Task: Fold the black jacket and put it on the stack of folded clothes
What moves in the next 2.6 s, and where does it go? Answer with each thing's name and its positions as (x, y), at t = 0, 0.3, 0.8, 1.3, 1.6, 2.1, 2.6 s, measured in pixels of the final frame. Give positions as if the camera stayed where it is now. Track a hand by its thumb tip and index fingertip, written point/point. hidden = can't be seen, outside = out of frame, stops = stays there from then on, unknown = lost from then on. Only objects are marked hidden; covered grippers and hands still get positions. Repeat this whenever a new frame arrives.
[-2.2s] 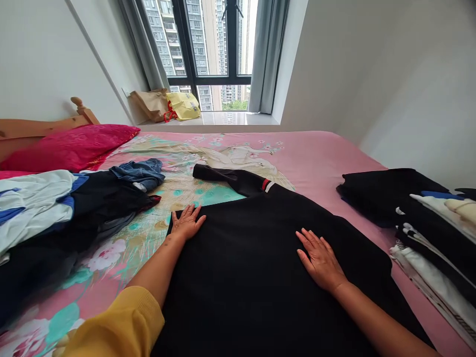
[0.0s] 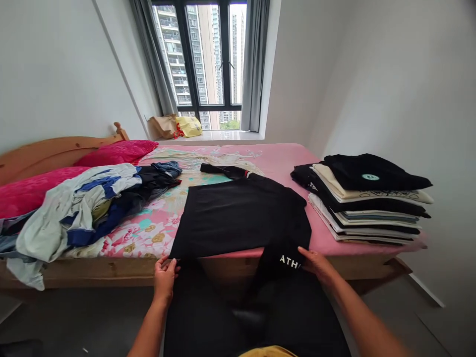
black jacket with white lettering: (242, 214) (243, 214) (247, 214) (248, 214) stops
left hand: (179, 259)/(172, 256) (223, 274)/(222, 269) (274, 286)/(275, 280) (287, 320)/(294, 311) (292, 321)/(301, 312) outside/(323, 329) (298, 338)/(305, 307)

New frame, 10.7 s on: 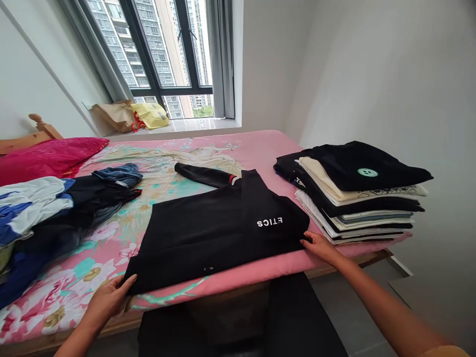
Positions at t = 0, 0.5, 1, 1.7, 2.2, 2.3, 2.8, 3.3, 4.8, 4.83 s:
black jacket with white lettering: (227, 228) (228, 225) (230, 227) (230, 219) (226, 220) (227, 221) stops
right hand: (302, 239)/(304, 240) (285, 246)/(279, 240) (242, 270)/(234, 255) (212, 251)/(213, 247) (211, 265)/(211, 264) (224, 262)/(225, 259) (223, 239)/(223, 236) (226, 271)/(218, 255) (260, 268)/(247, 253) (261, 268)/(247, 252)

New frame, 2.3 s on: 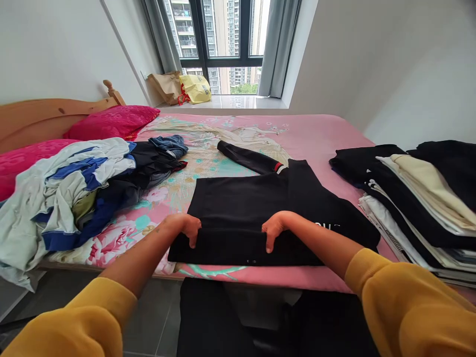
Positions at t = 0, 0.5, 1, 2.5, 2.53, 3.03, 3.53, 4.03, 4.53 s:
black jacket with white lettering: (271, 210) (274, 212) (272, 212) (272, 212) (272, 212) (274, 212) (290, 207) (338, 207) (274, 220)
left hand: (193, 249)/(197, 239) (184, 242)/(175, 252) (231, 249)/(236, 237) (287, 256)/(296, 238) (285, 255)/(294, 237) (309, 195)/(300, 195) (340, 140)/(339, 142) (399, 90)/(395, 87) (188, 235)/(194, 225)
right hand: (270, 254)/(267, 250) (269, 229)/(268, 226) (271, 264)/(263, 246) (312, 273)/(296, 252) (312, 273)/(297, 251) (314, 276)/(299, 246) (322, 268)/(305, 239) (311, 276)/(297, 241) (302, 277)/(297, 259)

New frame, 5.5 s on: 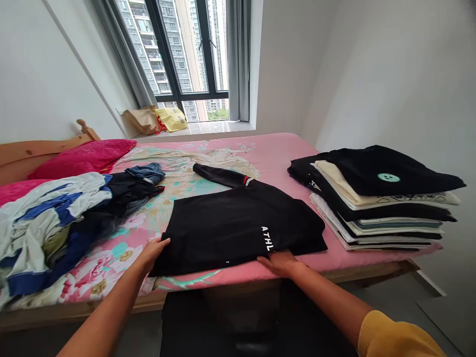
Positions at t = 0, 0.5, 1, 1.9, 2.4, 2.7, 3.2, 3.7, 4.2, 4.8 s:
black jacket with white lettering: (242, 224) (247, 224) (243, 222) (252, 217) (264, 211) (264, 211) (259, 215) (256, 215) (252, 218) (246, 221)
left hand: (175, 238)/(175, 238) (171, 240)/(171, 240) (242, 238)/(241, 227) (245, 239)/(240, 224) (244, 238)/(240, 224) (250, 216)/(248, 211) (258, 207)/(250, 213) (261, 209)/(254, 213) (258, 210)/(259, 206) (261, 227)/(263, 225)
right hand: (260, 256)/(263, 247) (260, 250)/(260, 233) unknown

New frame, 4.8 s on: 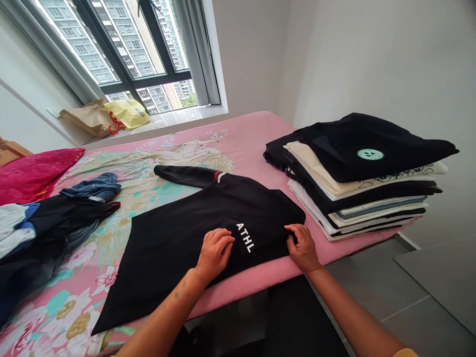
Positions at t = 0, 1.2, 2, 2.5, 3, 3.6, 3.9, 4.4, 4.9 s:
black jacket with white lettering: (216, 228) (216, 228) (216, 228) (221, 233) (209, 240) stops
left hand: (228, 243)/(232, 238) (152, 299)/(173, 280) (148, 306)/(149, 276) (118, 305)/(120, 280) (111, 305)/(114, 295) (110, 304)/(120, 295) (117, 303)/(116, 293) (180, 269)/(174, 251) (158, 296)/(159, 269)
right hand: (291, 235)/(285, 227) (226, 269)/(212, 260) (238, 246)/(240, 228) (241, 242)/(245, 233) (242, 257)/(246, 250) (242, 253)/(247, 249) (242, 247)/(246, 238) (212, 256)/(211, 237) (245, 250)/(240, 231)

